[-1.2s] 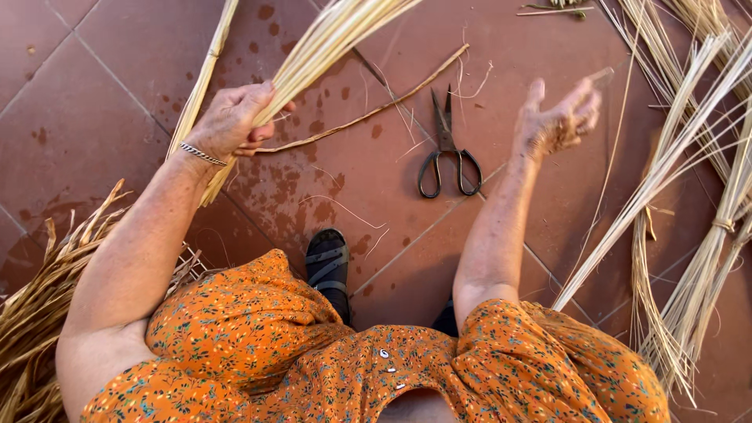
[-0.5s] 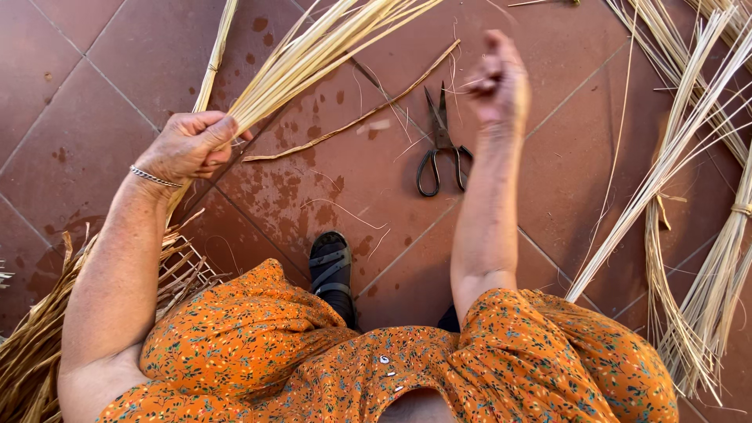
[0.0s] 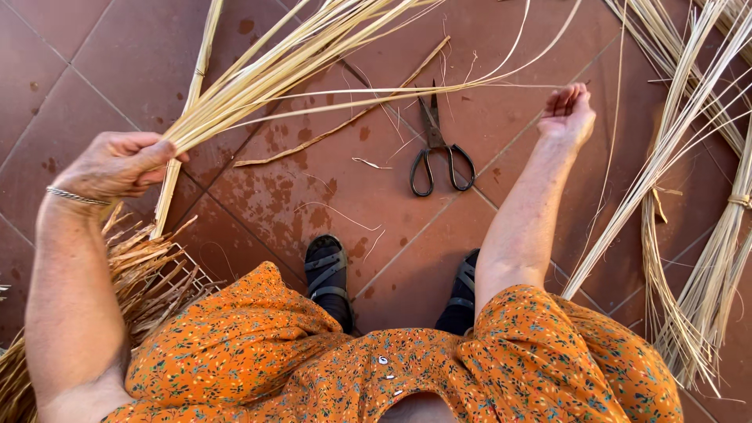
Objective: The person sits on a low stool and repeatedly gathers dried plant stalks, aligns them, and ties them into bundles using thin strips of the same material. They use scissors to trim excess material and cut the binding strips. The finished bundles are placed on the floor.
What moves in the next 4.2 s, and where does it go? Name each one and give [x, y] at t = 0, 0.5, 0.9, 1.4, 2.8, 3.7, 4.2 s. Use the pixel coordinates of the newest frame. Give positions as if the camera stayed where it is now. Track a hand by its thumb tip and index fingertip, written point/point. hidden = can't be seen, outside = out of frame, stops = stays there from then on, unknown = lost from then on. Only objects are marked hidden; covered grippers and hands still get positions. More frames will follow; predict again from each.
bundle of pale dried stalks: [253, 85] [236, 93] [237, 103] [296, 124] hidden [318, 83] [326, 70]
brown binding strip: [355, 119] [355, 119] [355, 119] [355, 119] [340, 119] [339, 111] [306, 60]
left hand: [170, 146]/[181, 158] [131, 175]/[144, 185] [134, 170]/[155, 188] [154, 213]/[155, 206] unknown
right hand: [604, 76]/[594, 67] [688, 37]/[684, 45] [452, 50]/[417, 53] [409, 24]/[383, 12] [328, 120]/[324, 114] [324, 70]/[315, 46] [345, 89]/[331, 78]

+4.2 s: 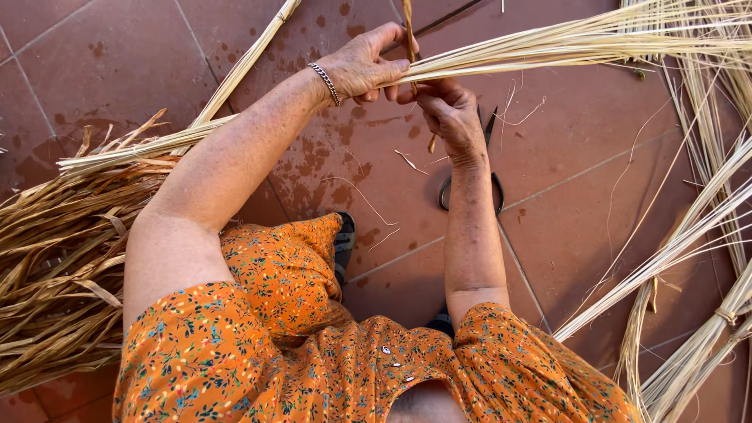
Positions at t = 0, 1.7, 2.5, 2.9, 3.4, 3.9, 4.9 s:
bundle of pale dried stalks: [414, 72] [265, 56] [397, 49] [424, 105] [419, 109] [419, 111] [400, 115]
brown binding strip: [411, 56] [484, 93] [477, 79] [445, 37] [443, 37] [421, 40] [444, 79]
left hand: [410, 64]/[415, 52] [392, 20]/[392, 40] [400, 34]/[390, 33] [402, 106]/[399, 107] [402, 97]/[408, 69] [419, 98]/[419, 103] [406, 95]/[404, 84]
right hand: [421, 95]/[413, 80] [518, 83]/[496, 79] [445, 82]/[452, 79] [432, 50]/[443, 42] [421, 69]/[421, 46] [421, 59]/[428, 57] [417, 95]/[415, 94]

